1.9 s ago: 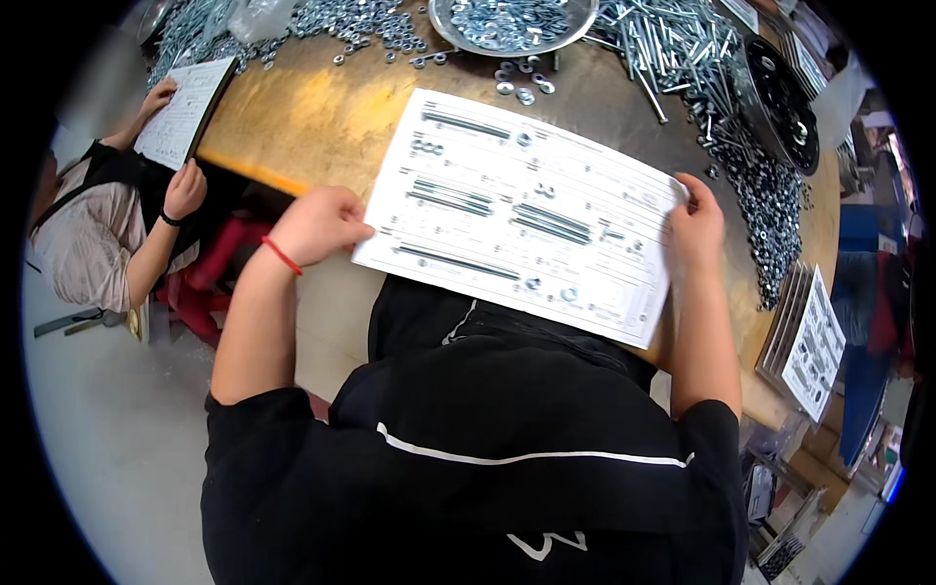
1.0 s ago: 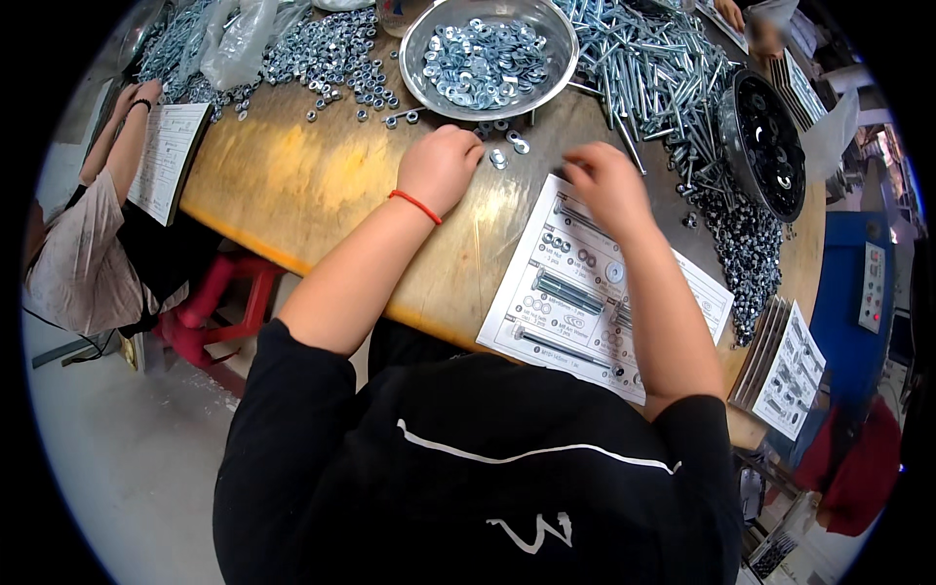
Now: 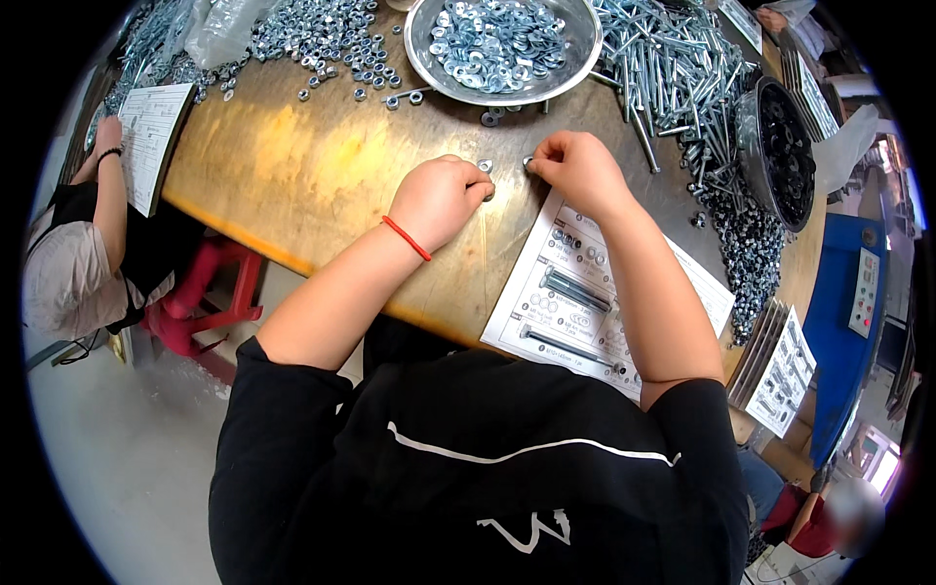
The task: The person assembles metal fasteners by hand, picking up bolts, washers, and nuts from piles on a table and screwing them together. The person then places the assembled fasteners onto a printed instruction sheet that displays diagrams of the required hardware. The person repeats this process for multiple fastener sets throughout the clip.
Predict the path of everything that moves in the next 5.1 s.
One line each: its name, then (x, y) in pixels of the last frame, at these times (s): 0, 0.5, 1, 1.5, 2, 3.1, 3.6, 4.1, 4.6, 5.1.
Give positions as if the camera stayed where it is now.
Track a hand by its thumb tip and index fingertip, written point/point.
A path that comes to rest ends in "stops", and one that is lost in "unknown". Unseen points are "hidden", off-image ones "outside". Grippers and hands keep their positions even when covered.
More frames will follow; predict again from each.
small stack of silver washers: (487, 190) (485, 185) (488, 192) (484, 188) (487, 187) (525, 254) (461, 202) (461, 185) (460, 183) (555, 236)
small stack of silver washers: (529, 162) (531, 162) (532, 161) (535, 155) (511, 162) hidden (505, 211) (524, 219) (544, 228) (566, 238)
left hand: (487, 190)/(480, 182) (483, 161)/(482, 146) (482, 184)/(477, 184) (484, 196)/(477, 181) (484, 192)/(474, 186) (514, 253)/(511, 250) (461, 208)/(455, 204) (454, 180)/(452, 174) (455, 180)/(447, 172) (555, 237)/(546, 223)
right hand: (534, 165)/(542, 161) (493, 127)/(495, 122) (545, 153)/(550, 152) (531, 168)/(542, 151) (517, 176)/(525, 164) (550, 294)/(556, 269) (506, 224)/(511, 207) (489, 173)/(496, 156) (519, 134)/(524, 133) (576, 237)/(566, 240)

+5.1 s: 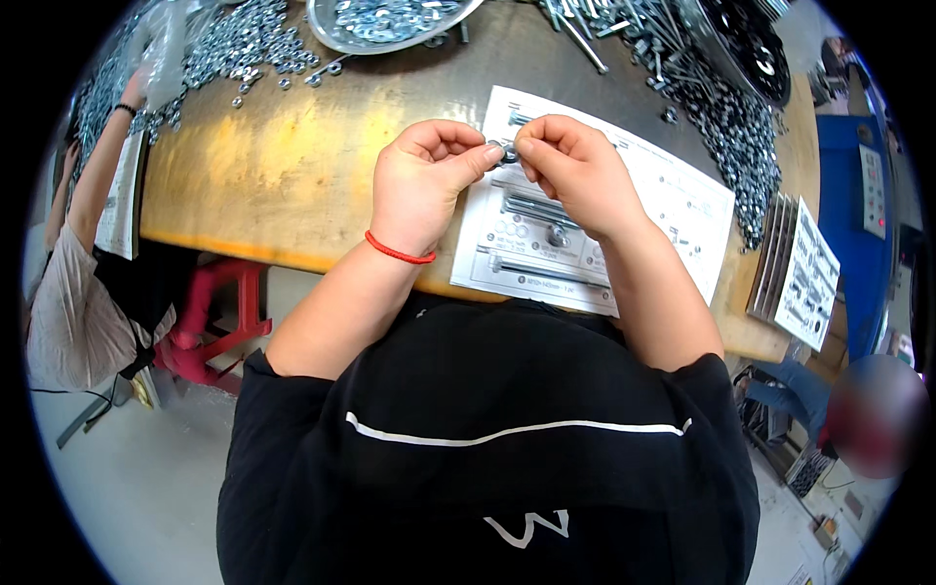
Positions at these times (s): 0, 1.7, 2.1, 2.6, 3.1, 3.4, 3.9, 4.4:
small stack of silver washers: (494, 151) hidden hidden (620, 259) (580, 233) (523, 241) (553, 239) (546, 239)
small stack of silver washers: (509, 152) (680, 331) (656, 289) (618, 261) (620, 258) (575, 254) hidden hidden
left hand: (494, 152)/(482, 141) (653, 334)/(652, 333) (634, 270)/(628, 263) (617, 265)/(616, 253) (583, 241)/(581, 225) (519, 239)/(518, 226) (530, 245)/(529, 230) (429, 167)/(412, 144)
right hand: (518, 147)/(511, 154) (680, 338)/(693, 327) (664, 301)/(674, 289) (629, 275)/(637, 264) (630, 268)/(637, 255) (584, 262)/(590, 252) (562, 249)/(563, 240) (549, 248)/(553, 229)

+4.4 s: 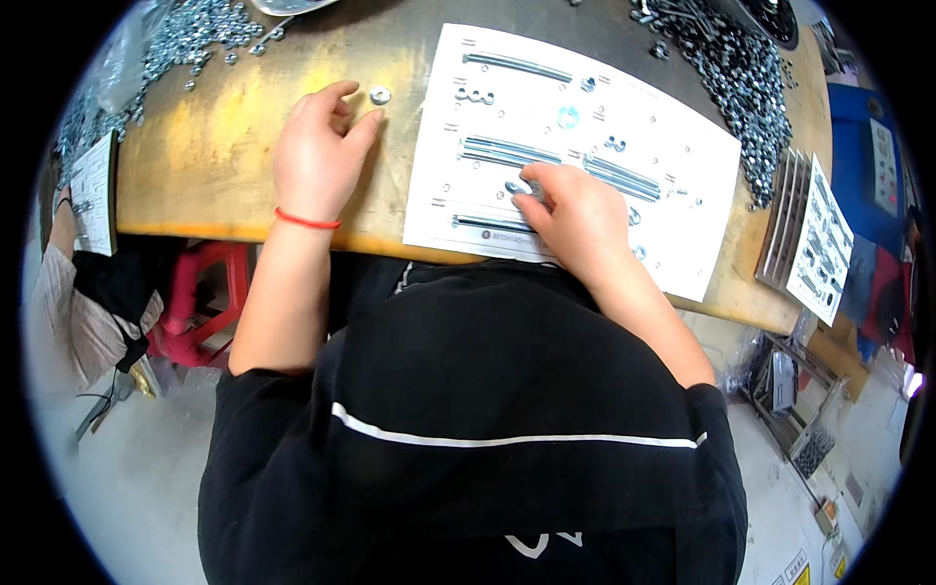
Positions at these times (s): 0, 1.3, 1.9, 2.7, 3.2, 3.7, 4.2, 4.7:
pair of silver washers: hidden hidden (387, 12) (358, 68) (570, 97) (709, 160) stops
left hand: (379, 119)/(361, 97) (331, 62)/(320, 52) (411, 74)/(401, 29) (349, 61)/(339, 53) (340, 60)/(338, 57) (329, 57)/(329, 57) (324, 54)/(325, 52) outside
right hand: (521, 199)/(526, 177) (682, 296)/(679, 292) (661, 329)/(658, 315) (391, 64)/(401, 55) (378, 77)/(395, 70) (700, 156)/(704, 158) (701, 159)/(707, 147) (713, 203)/(714, 192)

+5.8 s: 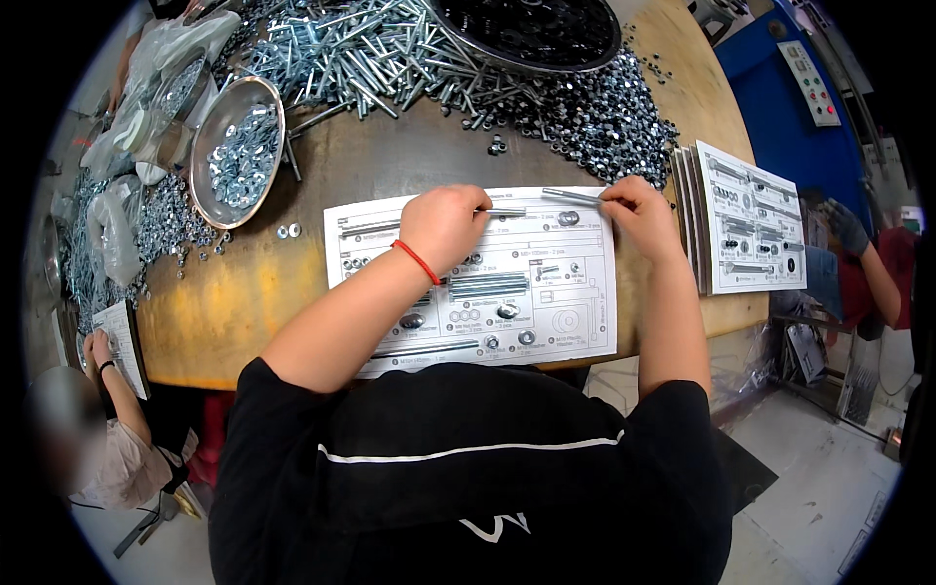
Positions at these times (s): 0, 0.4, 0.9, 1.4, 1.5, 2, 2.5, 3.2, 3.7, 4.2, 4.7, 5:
long silver bolt: (573, 196) (530, 208) stops
long silver bolt: hidden hidden hidden hidden (395, 97) (533, 228) (523, 242) hidden hidden hidden (526, 252) (526, 252)
silver socket wrench with rod: hidden hidden hidden hidden hidden hidden hidden hidden hidden (332, 10) (544, 138) (573, 307)
left hand: (480, 214)/(478, 211) (470, 209)/(471, 212) (472, 202)/(471, 192) (382, 106)/(389, 102) (383, 103)/(389, 96) (499, 233)/(510, 224) (501, 245)/(502, 244) (270, 248)/(271, 248) (273, 247)/(274, 247) (271, 245)/(273, 245) (259, 240)/(264, 242) (256, 233)/(255, 233)
right hand: (602, 205)/(601, 198) (586, 211)/(584, 202) (582, 195)/(581, 182) (418, 106)/(418, 109) (418, 101)/(416, 102) (558, 229)/(555, 219) (542, 245)/(541, 240) (391, 120)/(381, 102) (304, 60)/(314, 43) outside/(354, 3) (575, 86)/(554, 67) (575, 312)/(575, 296)

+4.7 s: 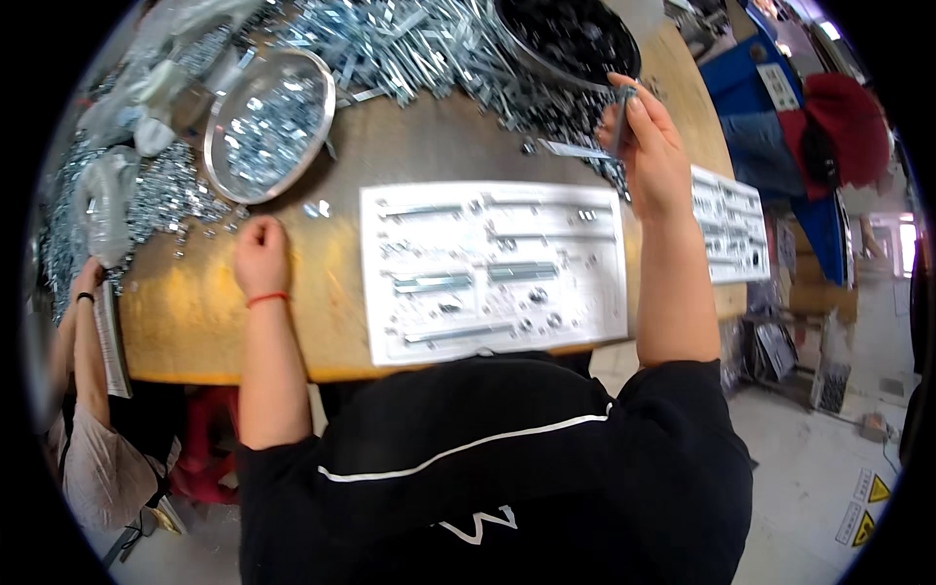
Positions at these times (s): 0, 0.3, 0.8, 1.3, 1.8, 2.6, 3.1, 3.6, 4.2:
silver socket wrench with rod: (597, 143) (595, 295) (588, 288) (599, 295) stops
black plastic washer: hidden hidden hidden hidden (583, 21) (602, 309) (602, 327) stops
left hand: (274, 221)/(277, 224) (270, 214)/(266, 215) (269, 218)/(265, 220) (277, 220)/(275, 224) (276, 225)/(275, 229) (264, 217)/(261, 218) (374, 277)/(355, 245) (402, 263)/(390, 230) (520, 163)/(517, 143)
right hand: (623, 105)/(605, 87) (594, 300)/(594, 286) (596, 294)/(593, 283) (608, 47)/(599, 38) (591, 36)/(583, 35) (595, 310)/(596, 299) (624, 304)/(630, 291) (630, 317)/(633, 305) (540, 167)/(537, 159)

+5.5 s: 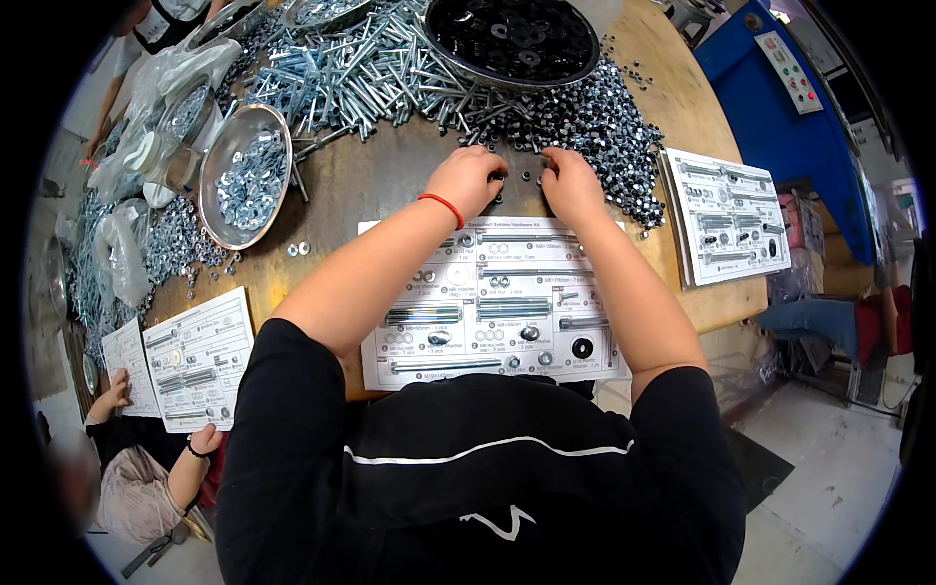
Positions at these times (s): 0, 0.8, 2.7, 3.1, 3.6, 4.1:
bunch of dark lock nuts: (497, 177) (383, 294) hidden (400, 339) stops
bunch of dark lock nuts: (546, 164) (493, 195) (493, 329) stops
left hand: (498, 182)/(498, 175) (384, 304)/(381, 291) (486, 256)/(489, 236) (380, 300)/(371, 277) (376, 318)/(361, 289) (483, 337)/(486, 324)
right hand: (542, 172)/(543, 159) (497, 200)/(492, 190) (517, 253)/(520, 239) (630, 295)/(636, 281) (603, 324)/(609, 306) (505, 334)/(505, 326)

